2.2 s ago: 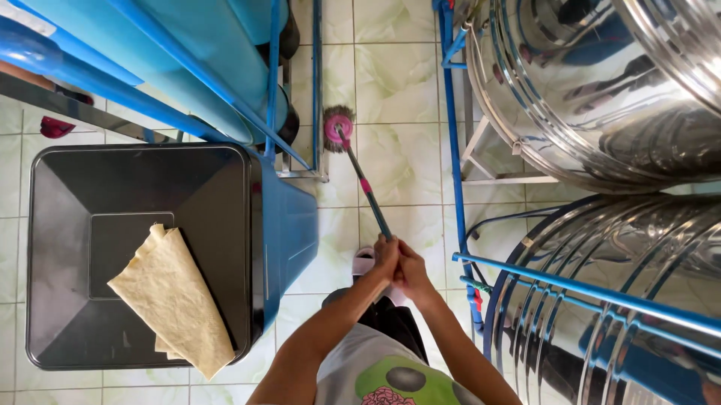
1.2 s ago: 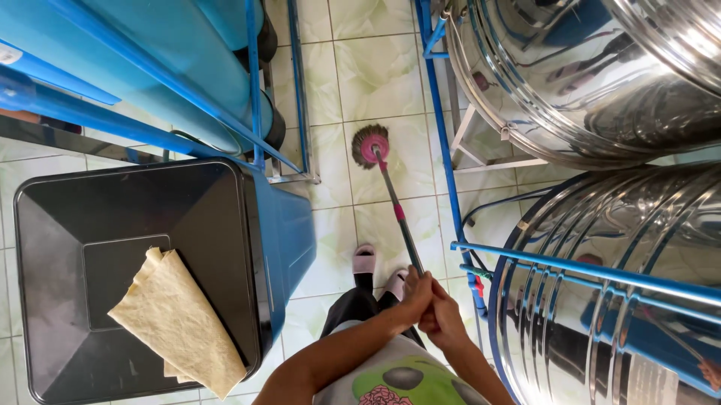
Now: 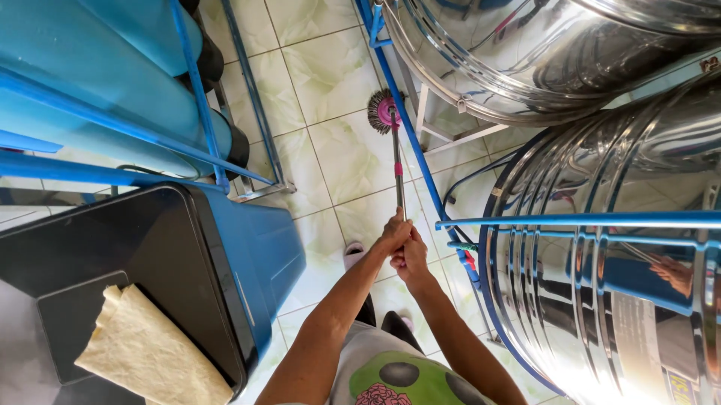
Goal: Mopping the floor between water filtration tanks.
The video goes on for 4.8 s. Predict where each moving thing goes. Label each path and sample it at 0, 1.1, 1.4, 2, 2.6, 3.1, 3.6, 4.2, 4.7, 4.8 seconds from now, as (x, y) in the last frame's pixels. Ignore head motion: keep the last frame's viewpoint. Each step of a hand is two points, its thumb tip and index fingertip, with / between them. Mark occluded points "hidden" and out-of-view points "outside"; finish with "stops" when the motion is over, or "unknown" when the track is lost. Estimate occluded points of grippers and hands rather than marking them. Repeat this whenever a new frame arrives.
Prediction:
pink spin mop with metal handle: (398, 169) (454, 286) (455, 305) (446, 313) (413, 257) (390, 216) (373, 209) (367, 276) (345, 248) (356, 265)
left hand: (410, 220)/(399, 206) (470, 327)/(461, 316) (467, 343)/(455, 328) (457, 358)/(449, 348) (429, 314)/(417, 302) (416, 266)/(411, 264) (402, 256)/(393, 252) (406, 311)/(420, 324) (379, 298)/(387, 310) (395, 315)/(399, 323)
right hand: (406, 234)/(405, 221) (465, 340)/(469, 348) (470, 367)/(469, 380) (461, 386)/(453, 374) (435, 341)/(430, 320) (420, 284)/(414, 266) (408, 275)/(400, 262) (421, 345)/(410, 329) (393, 321)/(384, 304) (406, 344)/(397, 325)

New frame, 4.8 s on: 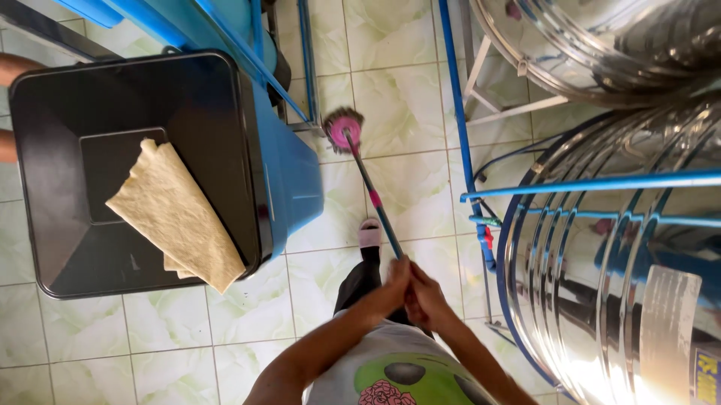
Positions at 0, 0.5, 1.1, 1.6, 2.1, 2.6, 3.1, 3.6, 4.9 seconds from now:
pink spin mop with metal handle: (375, 198) (352, 132) (400, 233) (391, 230) (442, 259) (415, 178) (441, 234) (441, 253) (392, 299)
left hand: (401, 255)/(403, 265) (377, 179)/(376, 181) (441, 276)/(447, 286) (434, 263)/(439, 274) (436, 256)/(433, 261) (427, 232)/(419, 229) (437, 299)/(427, 289) (428, 302)/(421, 289) (342, 336)/(343, 347)
right hand: (409, 274)/(403, 257) (381, 192)/(376, 177) (456, 308)/(449, 287) (445, 308)/(436, 290) (506, 350)/(493, 334) (435, 251)/(432, 238) (440, 317)/(441, 306) (428, 338)/(429, 326) (351, 336)/(358, 329)

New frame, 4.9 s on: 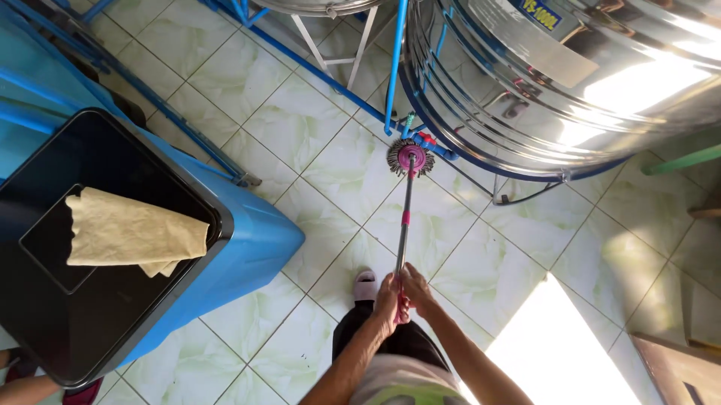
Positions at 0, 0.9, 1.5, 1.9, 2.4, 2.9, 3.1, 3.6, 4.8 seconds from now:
pink spin mop with metal handle: (406, 217) (391, 207) (417, 167) (432, 211) (428, 138) (441, 176) (443, 142) (433, 150) (442, 149)
left hand: (396, 276)/(405, 285) (371, 281)/(372, 264) (415, 240)/(409, 226) (433, 270)/(433, 269) (431, 204)/(425, 194) (432, 238)/(429, 230) (425, 203)/(420, 194) (435, 202)/(433, 196) (426, 196)/(428, 195)
right hand: (403, 272)/(405, 265) (376, 266)/(387, 252) (413, 219)/(419, 209) (434, 275)/(434, 272) (427, 195)/(433, 186) (429, 238)/(437, 229) (430, 180)/(435, 172) (434, 204)/(437, 192) (426, 197)/(435, 188)

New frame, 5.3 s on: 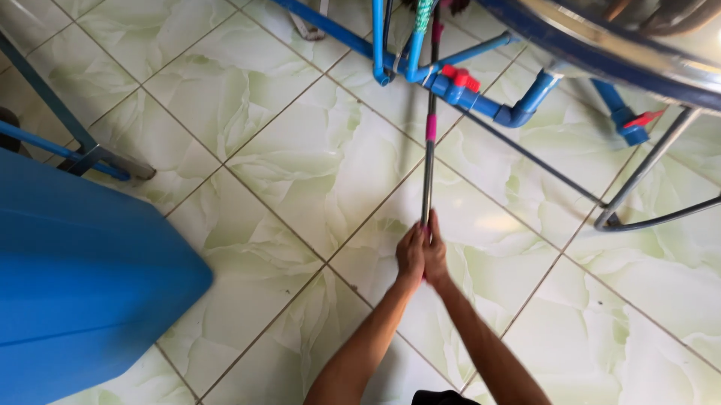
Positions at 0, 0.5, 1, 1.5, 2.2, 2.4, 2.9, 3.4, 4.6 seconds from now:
pink spin mop with metal handle: (430, 127) (461, 115) (496, 120) (443, 96) (421, 217) (412, 270) outside outside (693, 275)
left hand: (420, 225)/(423, 219) (439, 215)/(441, 201) (435, 217)/(442, 201) (437, 214)/(433, 195) (418, 347)/(409, 307) outside/(401, 385) outside outside outside
right hand: (420, 229)/(436, 209) (449, 206)/(453, 197) (441, 202)/(450, 199) (438, 195)/(444, 193) (399, 393)/(428, 362) outside unknown

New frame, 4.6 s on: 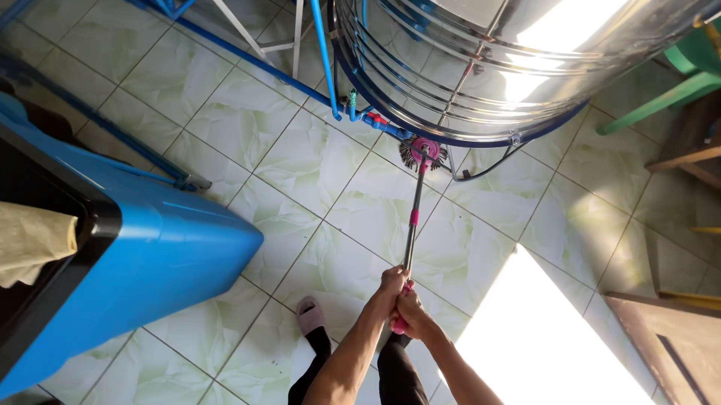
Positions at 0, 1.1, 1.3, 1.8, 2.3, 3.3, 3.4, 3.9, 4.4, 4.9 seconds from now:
pink spin mop with metal handle: (413, 217) (405, 220) (371, 187) (353, 252) (297, 160) (336, 196) (336, 200) (237, 164) (197, 135) (305, 184)
left hand: (409, 268)/(412, 269) (407, 275)/(409, 278) (378, 237)/(382, 243) (395, 293)/(401, 298) (334, 193)/(338, 196) (403, 199)/(387, 200) (401, 201)/(391, 201) (289, 172)/(292, 175) (254, 156)/(249, 147) (382, 200)/(375, 195)
right hand: (398, 288)/(396, 297) (395, 292)/(397, 304) (371, 257)/(372, 266) (413, 327)/(408, 327) (335, 199)/(332, 201) (414, 207)/(399, 196) (417, 210)/(400, 199) (303, 183)/(299, 173) (255, 162)/(244, 148) (379, 197)/(365, 186)

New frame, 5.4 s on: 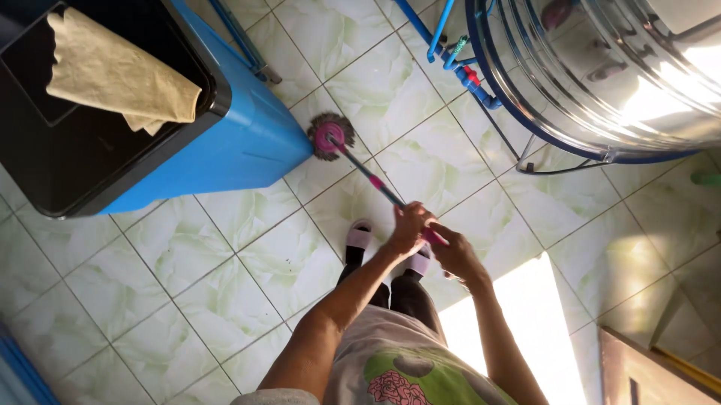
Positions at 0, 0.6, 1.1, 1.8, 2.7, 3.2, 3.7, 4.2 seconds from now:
pink spin mop with metal handle: (375, 181) (383, 212) (341, 204) (306, 274) (231, 248) (317, 169) (305, 197) (242, 256)
left hand: (431, 235)/(433, 224) (432, 284)/(433, 278) (358, 239)/(359, 232) (319, 296)/(318, 294) (196, 292)/(193, 301) (302, 203)/(303, 211) (275, 239)/(274, 249) (189, 302)/(189, 304)
right hand: (432, 242)/(427, 227) (425, 293)/(429, 277) (351, 279)/(348, 277) (291, 329)/(287, 345) (222, 269)/(223, 269) (313, 190)/(312, 193) (294, 219)/(291, 224) (239, 263)/(235, 267)

